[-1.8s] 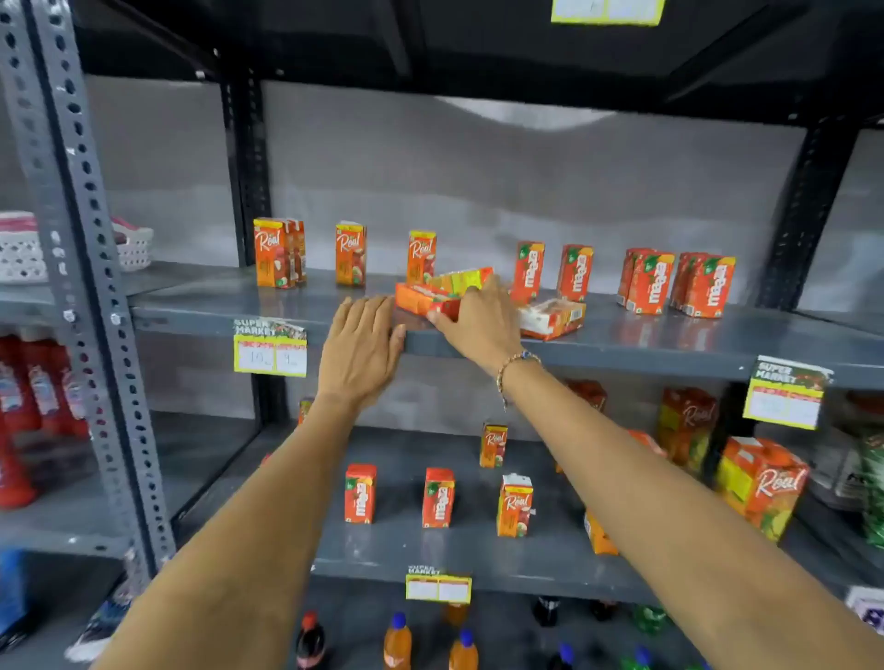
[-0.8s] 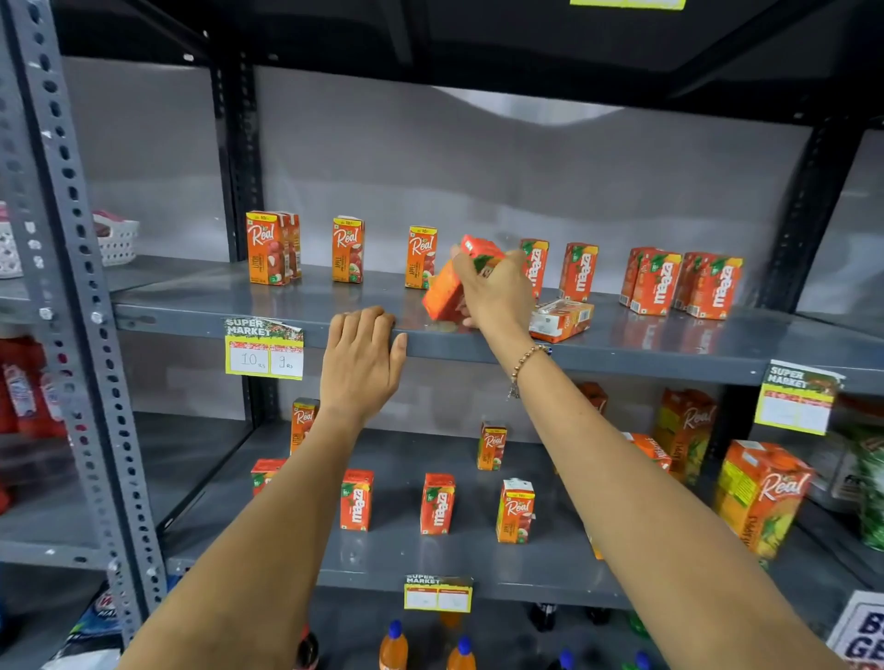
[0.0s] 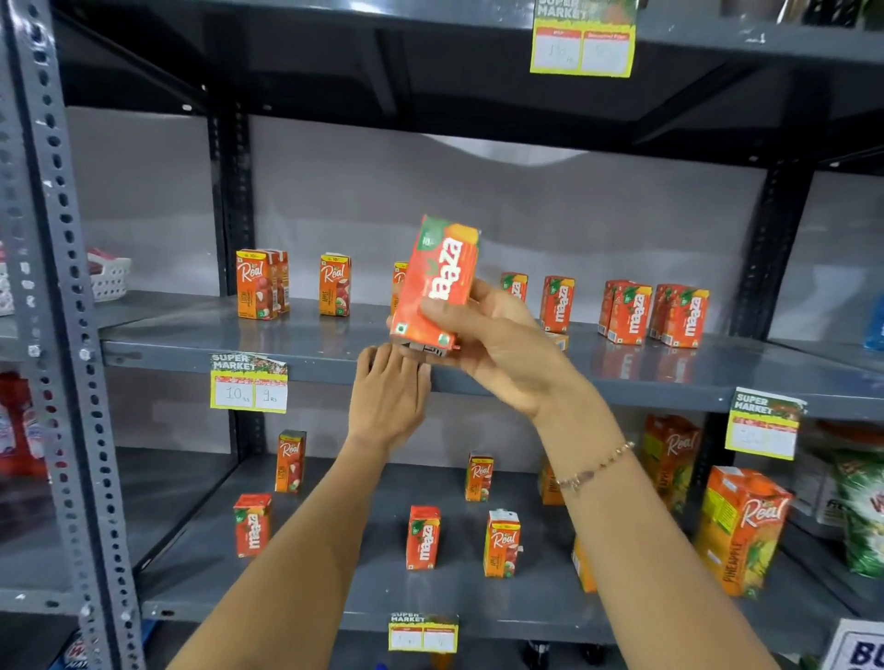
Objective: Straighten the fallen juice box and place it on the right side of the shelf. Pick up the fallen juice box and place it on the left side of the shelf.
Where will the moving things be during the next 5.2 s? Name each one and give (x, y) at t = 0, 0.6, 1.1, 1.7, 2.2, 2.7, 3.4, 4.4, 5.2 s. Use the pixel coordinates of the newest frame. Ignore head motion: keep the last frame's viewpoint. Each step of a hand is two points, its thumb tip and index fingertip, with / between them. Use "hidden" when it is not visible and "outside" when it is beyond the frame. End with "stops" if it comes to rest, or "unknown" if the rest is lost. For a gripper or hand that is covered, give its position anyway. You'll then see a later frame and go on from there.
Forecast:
red Maaza juice box: (435, 285) (522, 261) (567, 310) (560, 308) stops
red Maaza juice box: hidden (477, 336) (477, 336) (477, 336) (475, 310) (482, 271) (495, 276) (515, 307) (518, 303)
orange Real juice box: (558, 340) (558, 340) (558, 340) (558, 340) (558, 340) (558, 340) (558, 340) (558, 340) (540, 352)
left hand: (419, 364)/(411, 370) (414, 368)/(396, 366) (415, 363)/(394, 361) (413, 367)/(394, 365) (414, 369)/(395, 365) (414, 372)/(396, 364) (413, 371)/(395, 365) (412, 372)/(396, 365) (484, 346)/(559, 330)
right hand: (421, 307)/(417, 280) (509, 291)/(519, 268) (564, 321)/(576, 319) (497, 308)/(491, 296) (476, 324)/(473, 296) (461, 278)/(454, 272) (474, 295)/(484, 278) (524, 300)/(531, 295) (565, 368)/(563, 368)

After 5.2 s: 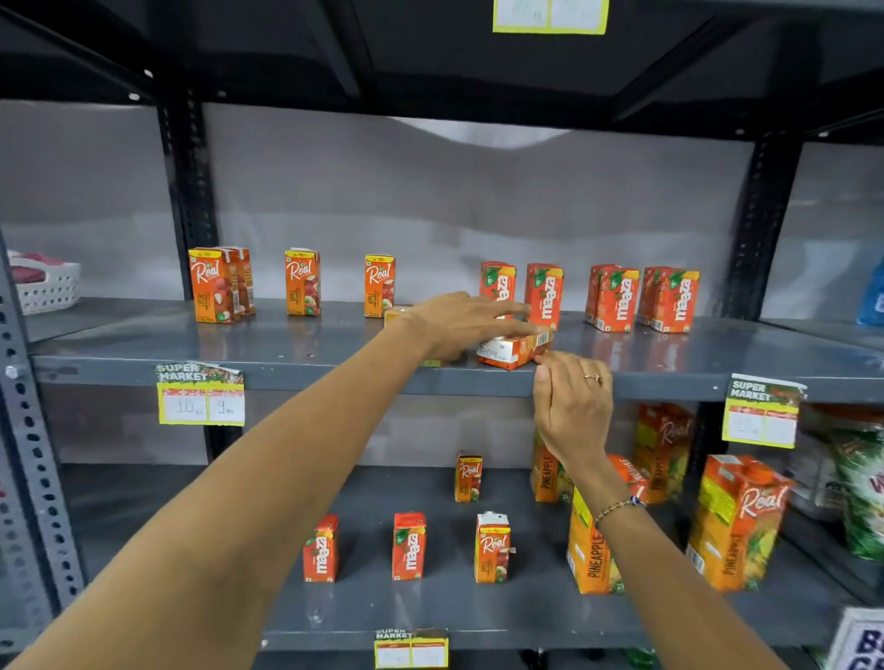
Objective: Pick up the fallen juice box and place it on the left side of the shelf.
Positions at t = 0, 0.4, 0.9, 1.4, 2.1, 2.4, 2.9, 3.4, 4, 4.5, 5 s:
orange Real juice box: (514, 347) (505, 330) (431, 308) (477, 308) (263, 277) (275, 289) (267, 287) stops
orange Real juice box: (396, 318) (396, 318) (396, 318) (396, 318) (396, 318) (396, 318) (422, 325) (416, 322) (354, 295) (357, 267) (369, 291)
left hand: (462, 341)/(540, 319) (491, 352)/(513, 307) (414, 270)/(442, 293) (487, 342)/(476, 285) (297, 294)/(273, 268) (298, 307)/(276, 283) (425, 338)/(428, 303) (416, 320)/(417, 295) (399, 313)/(405, 286) (384, 277)/(359, 253) (374, 299)/(361, 281)
right hand: (548, 361)/(547, 361) (545, 365)/(543, 366) (529, 364)/(524, 366) (489, 370)/(494, 359) (485, 363)/(486, 360) (487, 361)/(489, 361) (489, 362)/(487, 361) (486, 364)/(486, 361) (485, 364)/(486, 360) (485, 360)/(486, 362) (479, 349)/(480, 357)

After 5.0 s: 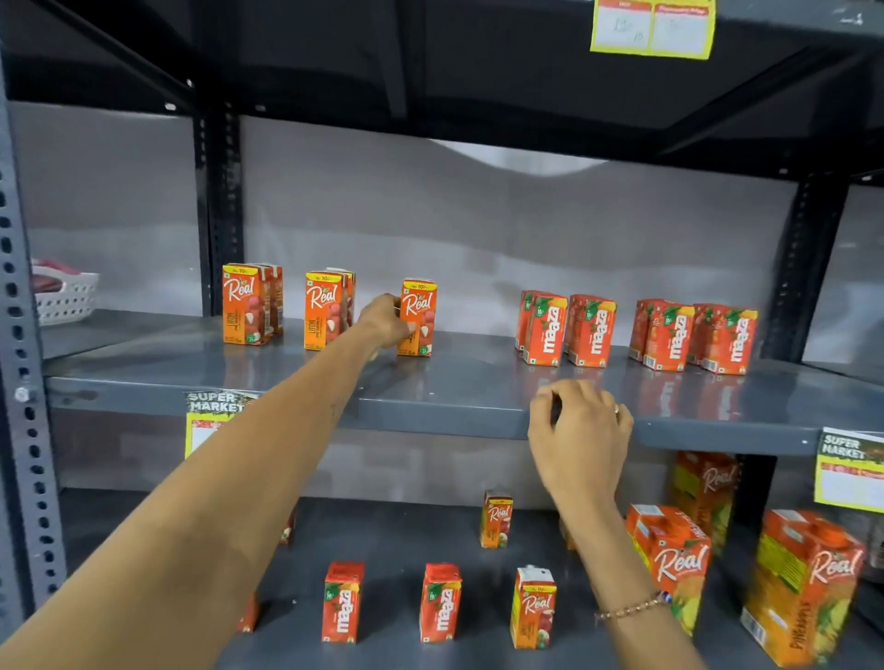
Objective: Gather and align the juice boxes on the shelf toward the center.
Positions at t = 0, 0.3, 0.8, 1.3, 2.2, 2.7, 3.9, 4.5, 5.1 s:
left hand: (417, 326)/(401, 306) (329, 282)/(307, 243) (347, 331)/(311, 304) (350, 331)/(311, 302) (352, 333)/(312, 305) (438, 330)/(391, 307) (579, 346)/(517, 318) (559, 344)/(521, 318) (567, 343)/(526, 316)
right hand: (547, 388)/(544, 396) (431, 320)/(457, 338) (397, 337)/(443, 319) (388, 333)/(435, 316) (392, 335)/(433, 321) (521, 349)/(558, 340) (568, 346)/(597, 334) (580, 344)/(608, 330) (578, 343)/(607, 328)

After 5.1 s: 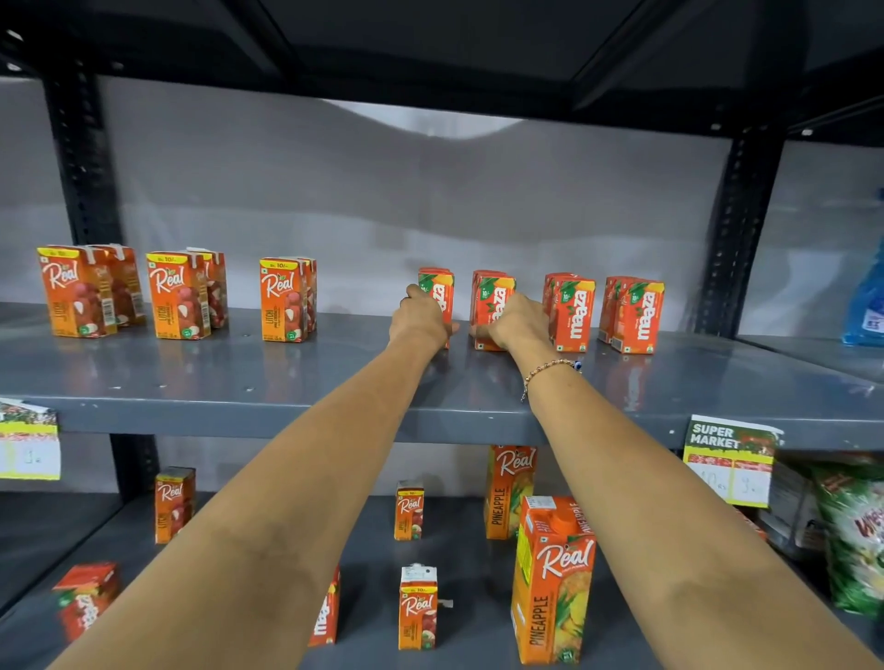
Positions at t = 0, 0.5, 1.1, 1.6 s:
left hand: (456, 324)/(415, 296) (366, 279)/(310, 253) (306, 313)/(261, 296) (307, 316)/(264, 296)
right hand: (467, 324)/(505, 307) (448, 325)/(481, 310) (411, 332)/(443, 315) (409, 328)/(443, 315)

